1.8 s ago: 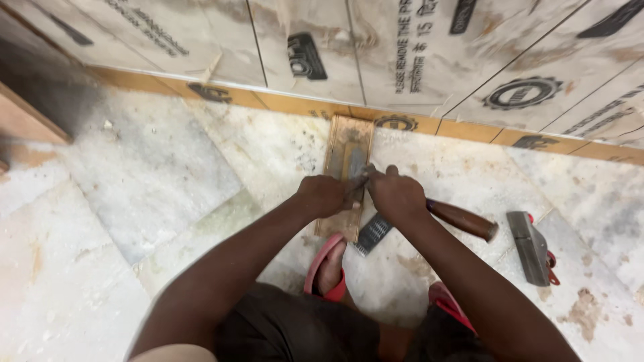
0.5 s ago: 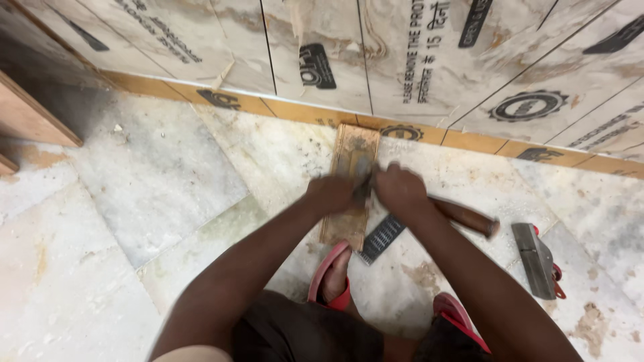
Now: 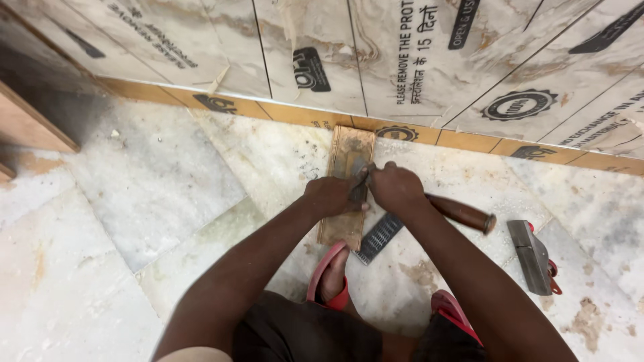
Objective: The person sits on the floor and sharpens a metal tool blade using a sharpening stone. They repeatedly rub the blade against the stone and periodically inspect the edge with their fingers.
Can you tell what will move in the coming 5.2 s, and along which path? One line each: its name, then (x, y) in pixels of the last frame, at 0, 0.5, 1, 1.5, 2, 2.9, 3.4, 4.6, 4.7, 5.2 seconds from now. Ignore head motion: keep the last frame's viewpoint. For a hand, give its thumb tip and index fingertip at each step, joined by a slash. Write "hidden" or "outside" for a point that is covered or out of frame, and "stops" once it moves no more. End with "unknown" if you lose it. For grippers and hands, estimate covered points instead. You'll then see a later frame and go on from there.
wide chisel with brown wooden handle: (425, 199) (427, 188) (426, 195) (427, 194) (426, 195) (427, 227) (428, 239) (427, 199) (426, 192) (426, 198)
left hand: (366, 213)/(363, 174) (367, 204)/(367, 168) (360, 205)/(359, 170) (362, 209)/(360, 171) (357, 199)/(356, 170) (346, 236)/(352, 205) (349, 235)/(353, 211) (350, 208)/(352, 185) (357, 192)/(357, 168) (360, 202)/(357, 178)
right hand: (370, 184)/(373, 175) (377, 174)/(377, 164) (374, 182)/(372, 170) (375, 184)/(374, 172) (373, 185)/(374, 175) (368, 221)/(364, 198) (369, 225)/(365, 203) (371, 195)/(370, 182) (369, 180)/(369, 165) (370, 189)/(371, 177)

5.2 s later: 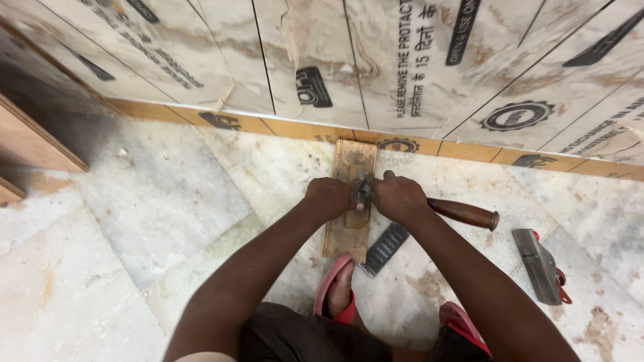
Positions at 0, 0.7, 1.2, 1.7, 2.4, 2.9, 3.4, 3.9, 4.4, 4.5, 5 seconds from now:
wide chisel with brown wooden handle: (427, 203) (454, 175) (470, 299) (448, 326) (434, 327) (430, 325) (421, 324) (430, 317) (425, 310) stops
left hand: (361, 208)/(358, 184) (390, 170)/(384, 148) (469, 251)/(470, 247) (473, 289)/(471, 289) (463, 282)/(453, 296) (472, 286)/(451, 294) (479, 296)/(445, 297) (461, 269)/(452, 281) (429, 246)/(431, 270) (428, 247)/(429, 273) (431, 253)/(435, 249)
right hand: (370, 195)/(371, 182) (395, 154)/(398, 145) (510, 252)/(460, 253) (504, 292)/(449, 289) (473, 293)/(427, 293) (465, 295)/(420, 288) (455, 292)/(418, 282) (472, 278)/(422, 279) (474, 273)/(423, 281) (475, 273)/(423, 281) (469, 272)/(419, 278)

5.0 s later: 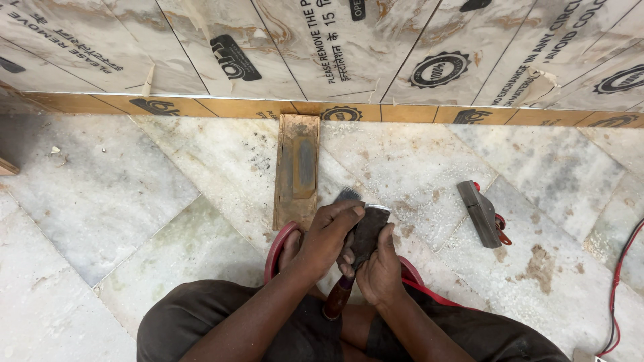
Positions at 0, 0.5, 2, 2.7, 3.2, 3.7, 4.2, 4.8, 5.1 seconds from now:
wide chisel with brown wooden handle: (354, 261) (344, 253) (400, 238) (376, 250) (372, 250) (372, 251) (373, 251) (372, 251) (383, 248)
left hand: (356, 210)/(366, 208) (347, 190)/(362, 194) (347, 195)/(349, 190) (357, 206)/(354, 200) (354, 206)/(354, 203) (351, 204)/(354, 201) (352, 202)/(354, 202) (363, 208)/(353, 201) (332, 192)/(331, 183)
right hand: (394, 223)/(352, 236) (369, 225)/(336, 231) (363, 226)/(384, 213) (353, 234)/(372, 227) (354, 235)/(372, 229) (349, 234)/(371, 229) (351, 233)/(372, 228) (351, 236)/(369, 228) (361, 225)/(372, 220)

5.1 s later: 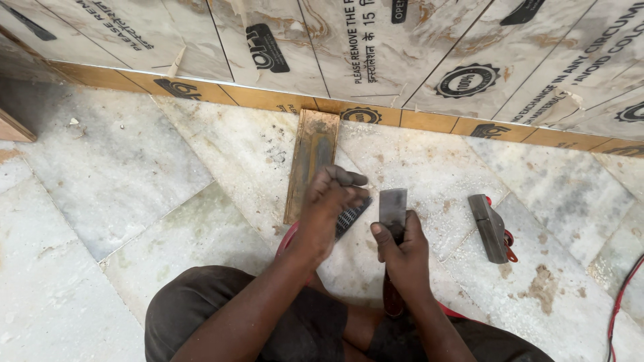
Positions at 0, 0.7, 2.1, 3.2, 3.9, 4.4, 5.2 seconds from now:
wide chisel with brown wooden handle: (393, 251) (392, 250) (388, 235) (382, 164) (375, 183) stops
left hand: (349, 191)/(349, 182) (380, 204)/(376, 205) (351, 189)/(352, 189) (323, 189)/(320, 154) (313, 191)/(314, 170) (314, 190)/(312, 168) (306, 179)/(309, 167)
right hand: (374, 226)/(384, 223) (371, 225)/(384, 220) (369, 220)/(385, 183) (328, 163)/(330, 154) (322, 176)/(323, 167) (320, 174)/(324, 161) (322, 167)/(326, 159)

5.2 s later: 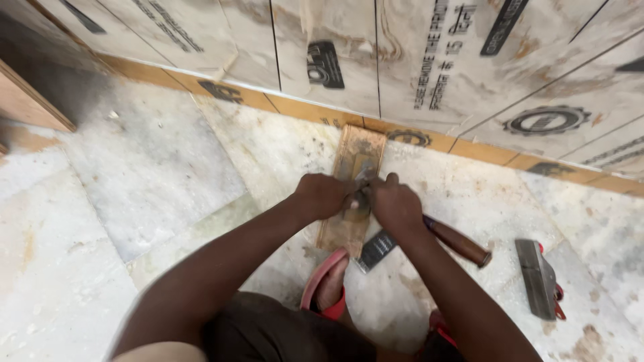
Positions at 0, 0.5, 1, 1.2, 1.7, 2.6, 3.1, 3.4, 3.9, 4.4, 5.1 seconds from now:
wide chisel with brown wooden handle: (424, 220) (426, 220) (425, 224) (423, 229) (425, 224) (431, 218) (436, 215) (431, 263) (428, 260) (430, 256) (430, 218)
left hand: (352, 206)/(355, 192) (351, 205)/(356, 195) (348, 209)/(355, 200) (350, 214)/(357, 205) (359, 208)/(368, 193) (371, 206)/(374, 187) (380, 211)/(376, 180) (362, 251)/(363, 219) (362, 248)/(367, 221) (359, 248)/(364, 230) (365, 212)/(365, 192)
right hand: (369, 195)/(374, 185) (370, 196)/(373, 183) (370, 202)/(373, 191) (369, 204)/(372, 192) (376, 198)/(375, 184) (378, 190)/(384, 182) (385, 188)/(388, 180) (377, 234)/(377, 209) (372, 229)/(374, 207) (374, 229)/(372, 209) (380, 197)/(380, 180)

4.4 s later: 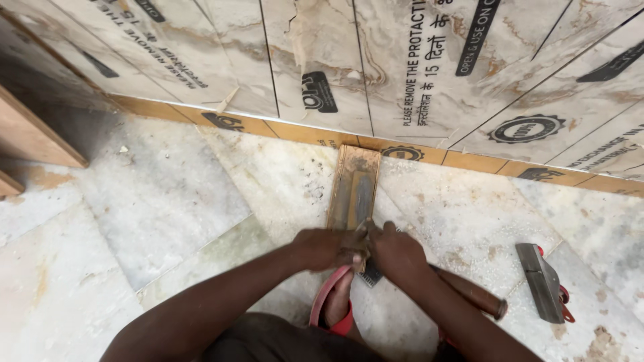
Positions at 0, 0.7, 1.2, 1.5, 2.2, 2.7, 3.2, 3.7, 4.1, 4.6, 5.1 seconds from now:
wide chisel with brown wooden handle: (431, 267) (430, 230) (433, 237) (435, 259) (432, 238) (429, 241) (431, 241) (429, 245) (434, 263) (432, 263) (432, 258)
left hand: (361, 262)/(365, 244) (365, 227)/(365, 207) (359, 225)/(369, 210) (359, 242)/(372, 223) (359, 229)/(365, 216) (354, 231)/(355, 216) (359, 239)/(364, 205) (350, 234)/(359, 207) (351, 247)/(360, 221) (349, 250)/(361, 216) (349, 249)/(359, 215)
right hand: (375, 243)/(372, 223) (379, 212)/(379, 195) (377, 213)/(382, 201) (382, 234)/(379, 212) (380, 216)/(381, 202) (377, 220)/(376, 202) (380, 221)/(376, 205) (379, 227)/(373, 205) (381, 241)/(373, 216) stops

